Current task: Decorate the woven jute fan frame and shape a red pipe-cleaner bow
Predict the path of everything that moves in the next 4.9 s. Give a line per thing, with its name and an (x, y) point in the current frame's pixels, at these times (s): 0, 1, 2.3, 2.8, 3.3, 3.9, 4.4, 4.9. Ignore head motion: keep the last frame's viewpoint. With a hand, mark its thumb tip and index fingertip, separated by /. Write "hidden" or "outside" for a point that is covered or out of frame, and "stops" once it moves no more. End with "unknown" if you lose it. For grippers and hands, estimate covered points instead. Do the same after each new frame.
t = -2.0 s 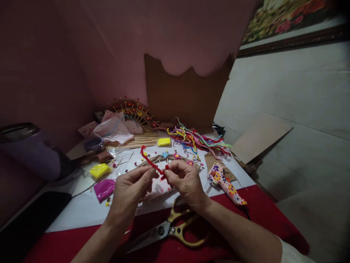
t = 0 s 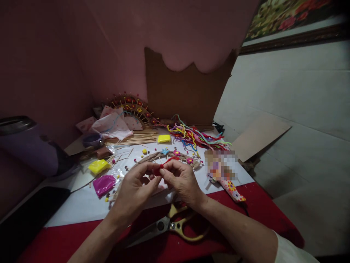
red pipe cleaner: (158, 171) (153, 171) (156, 171) (155, 173) (156, 174) (157, 177) (158, 179) (156, 180)
left hand: (163, 175)/(162, 170) (156, 172)/(152, 173) (158, 168)/(154, 173) (156, 168)/(152, 173) (158, 170)/(157, 168) (158, 171)/(156, 173) (161, 170)/(157, 173) (160, 172)/(156, 177)
right hand: (160, 171)/(161, 175) (173, 163)/(167, 162) (161, 170)/(160, 174) (162, 175)/(160, 178) (158, 173)/(163, 178) (159, 176)/(163, 180) stops

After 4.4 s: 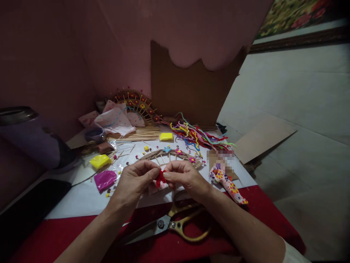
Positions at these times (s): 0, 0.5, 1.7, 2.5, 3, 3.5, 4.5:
red pipe cleaner: (161, 177) (159, 178) (160, 169) (158, 170) (161, 177) (162, 180) (163, 171)
left hand: (163, 169)/(160, 171) (163, 170)/(158, 175) (162, 169)/(157, 174) (163, 170)/(157, 175) (163, 180)/(159, 184) (163, 178)/(161, 184) (167, 173)/(163, 177)
right hand: (163, 175)/(166, 180) (162, 175)/(165, 180) (166, 171)/(162, 172) (168, 170)/(161, 172) (166, 176)/(161, 176) (166, 175)/(159, 175) (167, 170)/(164, 171)

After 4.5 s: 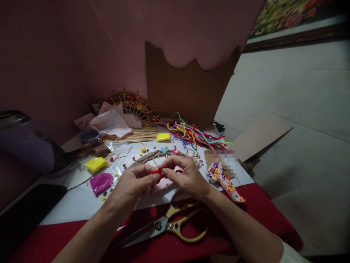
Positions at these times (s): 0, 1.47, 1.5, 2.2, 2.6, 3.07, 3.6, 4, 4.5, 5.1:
red pipe cleaner: (159, 172) (160, 171) (159, 171) (158, 171) (158, 173) (155, 173) (158, 176) (157, 174) (156, 174) (152, 167)
left hand: (163, 174)/(159, 178) (162, 175)/(158, 175) (162, 175)/(158, 175) (159, 173)/(156, 170) (160, 173)/(157, 173) (161, 175)/(157, 176) (162, 180)/(158, 181) (160, 178)/(157, 179) (158, 176)/(154, 177) (155, 171)/(152, 168)
right hand: (164, 171)/(160, 173) (162, 170)/(160, 171) (162, 170)/(160, 171) (159, 172)/(160, 170) (162, 172)/(160, 172) (161, 174)/(159, 174) (162, 175)/(159, 175) (161, 173)/(157, 176) (161, 168)/(157, 172) (157, 168)/(155, 170)

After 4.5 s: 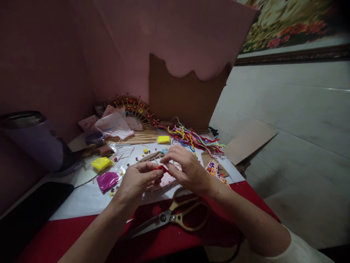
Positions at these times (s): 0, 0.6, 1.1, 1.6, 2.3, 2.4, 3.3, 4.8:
left hand: (164, 171)/(160, 173) (163, 166)/(159, 165) (163, 168)/(160, 163) (163, 169)/(161, 166) (160, 164)/(159, 165) (161, 164)/(159, 165) (161, 166)/(160, 165) (160, 167)/(164, 165)

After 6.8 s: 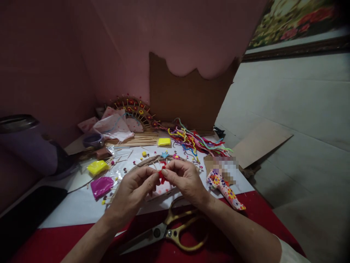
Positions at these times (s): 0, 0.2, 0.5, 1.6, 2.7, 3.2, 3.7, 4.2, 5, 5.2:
left hand: (160, 175)/(159, 182) (158, 175)/(159, 184) (156, 172)/(156, 181) (160, 176)/(157, 169) (158, 174)/(153, 175) (157, 173)/(153, 175) (159, 177)/(155, 172) (159, 176)/(158, 175) (159, 175)/(155, 177) (160, 175)/(155, 176)
right hand: (162, 171)/(166, 178) (161, 172)/(164, 179) (168, 164)/(163, 172) (167, 176)/(163, 179) (166, 180)/(162, 183) (165, 178)/(164, 183) (169, 171)/(164, 171) (164, 176)/(158, 171) (164, 173)/(159, 174) (161, 174)/(164, 179)

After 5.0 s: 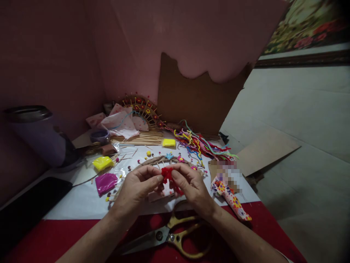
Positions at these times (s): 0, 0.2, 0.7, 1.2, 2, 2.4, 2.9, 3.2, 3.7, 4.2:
red pipe cleaner: (167, 174) (167, 173) (166, 174) (166, 169) (163, 169) (164, 172) (169, 179) (169, 179) (167, 184) (168, 181)
left hand: (167, 176)/(161, 177) (167, 176)/(161, 176) (165, 177)/(162, 180) (165, 170)/(161, 171) (162, 169)/(159, 172) (164, 171)/(159, 175) (169, 182)/(166, 185) (172, 184)/(168, 183) (170, 188)/(167, 192) (169, 178)/(167, 179)
right hand: (171, 175)/(166, 175) (168, 176)/(170, 180) (167, 178)/(169, 185) (163, 172)/(167, 180) (165, 171)/(165, 172) (168, 172)/(165, 171) (169, 173)/(166, 175) (170, 174)/(166, 173) (168, 179)/(167, 181) (169, 173)/(170, 175)

